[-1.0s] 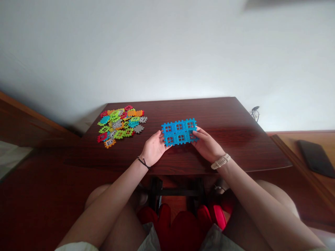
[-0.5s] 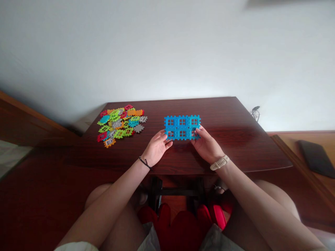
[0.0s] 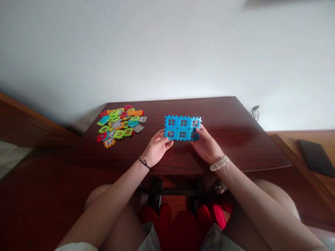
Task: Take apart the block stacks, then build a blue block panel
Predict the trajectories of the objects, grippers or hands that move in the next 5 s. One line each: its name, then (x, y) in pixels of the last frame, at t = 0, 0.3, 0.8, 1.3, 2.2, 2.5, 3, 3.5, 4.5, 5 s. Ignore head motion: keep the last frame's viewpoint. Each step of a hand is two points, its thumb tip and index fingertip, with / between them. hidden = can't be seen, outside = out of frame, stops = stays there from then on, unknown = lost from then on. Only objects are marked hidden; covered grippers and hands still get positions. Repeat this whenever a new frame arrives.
left hand: (168, 139)/(166, 131) (169, 139)/(166, 132) (173, 140)/(171, 133) (174, 139)/(172, 135) (173, 139)/(172, 134) (174, 139)/(171, 134) (174, 140)/(171, 132) stops
right hand: (195, 128)/(192, 123) (195, 127)/(193, 122) (195, 127)/(193, 121) (193, 130)/(192, 125) (190, 133)/(191, 128) (190, 134)/(192, 128) (190, 134)/(192, 129) (188, 135)/(189, 130) (185, 137)/(188, 130) (185, 136)/(187, 131)

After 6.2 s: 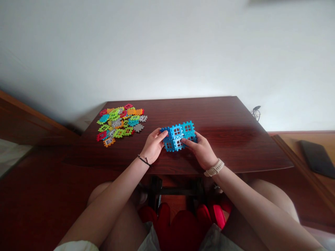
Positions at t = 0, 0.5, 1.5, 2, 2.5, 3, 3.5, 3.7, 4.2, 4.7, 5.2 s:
left hand: (168, 132)/(165, 133) (168, 132)/(166, 133) (175, 136)/(175, 130) (175, 137)/(175, 131) (176, 139)/(175, 133) (180, 141)/(178, 134) (174, 135)/(171, 129) (173, 135)/(169, 129) (172, 134)/(170, 128) (172, 134)/(168, 131) (172, 133)/(170, 132)
right hand: (181, 139)/(183, 135) (180, 140)/(182, 137) (187, 130)/(184, 132) (187, 131)/(182, 133) (186, 133)/(181, 134) (189, 129)/(187, 133) (185, 135)/(183, 133) stops

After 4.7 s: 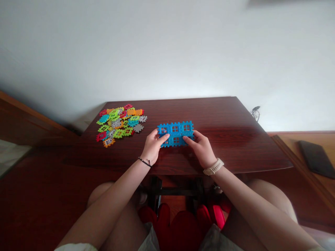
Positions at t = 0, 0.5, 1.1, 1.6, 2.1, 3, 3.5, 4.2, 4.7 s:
blue six-tile block panel: (176, 135) (175, 135) (177, 137) (177, 140) (179, 140) (177, 141) (190, 135) (213, 126) (228, 121)
left hand: (172, 135)/(167, 131) (172, 134)/(169, 132) (173, 134)/(171, 134) (170, 137)/(169, 130) (175, 153)/(175, 132) (168, 150)/(169, 134) stops
right hand: (183, 137)/(183, 135) (183, 136)/(182, 134) (184, 135)/(183, 135) (188, 140)/(189, 128) (186, 142)/(184, 131) (174, 155)/(170, 146) (185, 145)/(183, 137) (210, 134)/(208, 127) (218, 129)/(219, 124)

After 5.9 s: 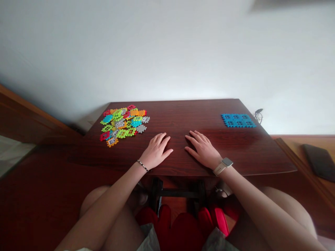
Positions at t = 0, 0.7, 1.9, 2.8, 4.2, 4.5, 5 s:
lime green window tile: (122, 133) (122, 133) (121, 133) (125, 127) (182, 137) (184, 136) (180, 129)
left hand: (172, 150)/(172, 139) (172, 150)/(172, 138) (125, 134)/(122, 129) (131, 131)/(124, 121) (180, 146)/(183, 130) (177, 142)/(180, 131) (174, 137)/(174, 126)
right hand: (187, 148)/(185, 136) (187, 147)/(186, 137) (187, 148)/(186, 137) (187, 148)/(185, 137) (186, 135)/(185, 129) (187, 132)/(188, 131) (186, 137)/(187, 135)

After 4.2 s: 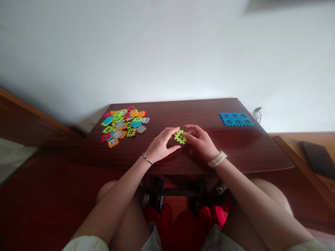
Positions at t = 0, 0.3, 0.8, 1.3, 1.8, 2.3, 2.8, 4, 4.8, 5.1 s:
lime green window tile: (181, 137) (182, 135) (178, 128) (177, 131) (180, 132) (181, 139) (181, 138) (185, 131) (182, 133) (183, 133)
lime green window tile: (131, 132) (131, 132) (131, 132) (131, 132) (131, 132) (131, 133) (133, 133) (168, 132) (171, 133) (172, 134)
left hand: (179, 145)/(181, 129) (176, 141)/(179, 131) (172, 137)/(172, 126) (170, 138)/(170, 127) (138, 130)/(136, 124) (135, 137)/(135, 128) (137, 136)/(135, 125) (170, 130)/(165, 127) (174, 131)/(165, 131) (174, 131)/(166, 131)
right hand: (184, 135)/(184, 129) (186, 132)/(186, 130) (184, 136)/(185, 134) (184, 137)/(184, 136) (188, 138)/(188, 137) (187, 141)/(188, 141) (186, 140)/(187, 138) (188, 134)/(189, 135) (184, 135)/(186, 137) (185, 135)/(186, 136)

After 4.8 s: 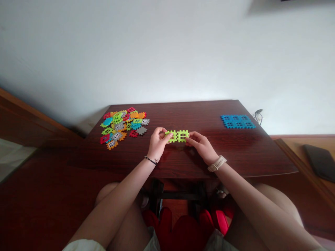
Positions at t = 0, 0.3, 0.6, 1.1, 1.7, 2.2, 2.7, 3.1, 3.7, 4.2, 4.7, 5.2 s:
lime green window tile: (183, 136) (183, 136) (184, 136) (184, 135) (185, 138) (185, 138) (185, 138) (185, 138) (185, 139) (187, 138) (189, 137) (191, 138)
lime green window tile: (172, 137) (172, 137) (173, 137) (174, 135) (174, 138) (174, 138) (175, 138) (175, 138) (175, 138) (179, 138) stops
left hand: (174, 133)/(165, 133) (175, 134)/(166, 133) (175, 134)/(167, 133) (175, 136)/(173, 130) (180, 140)/(178, 135) (180, 139)/(177, 136) (181, 140)/(178, 136) (181, 141)/(178, 136) (182, 142)/(177, 136) (183, 143)/(179, 135) (182, 139)/(178, 135) (185, 140)/(181, 136)

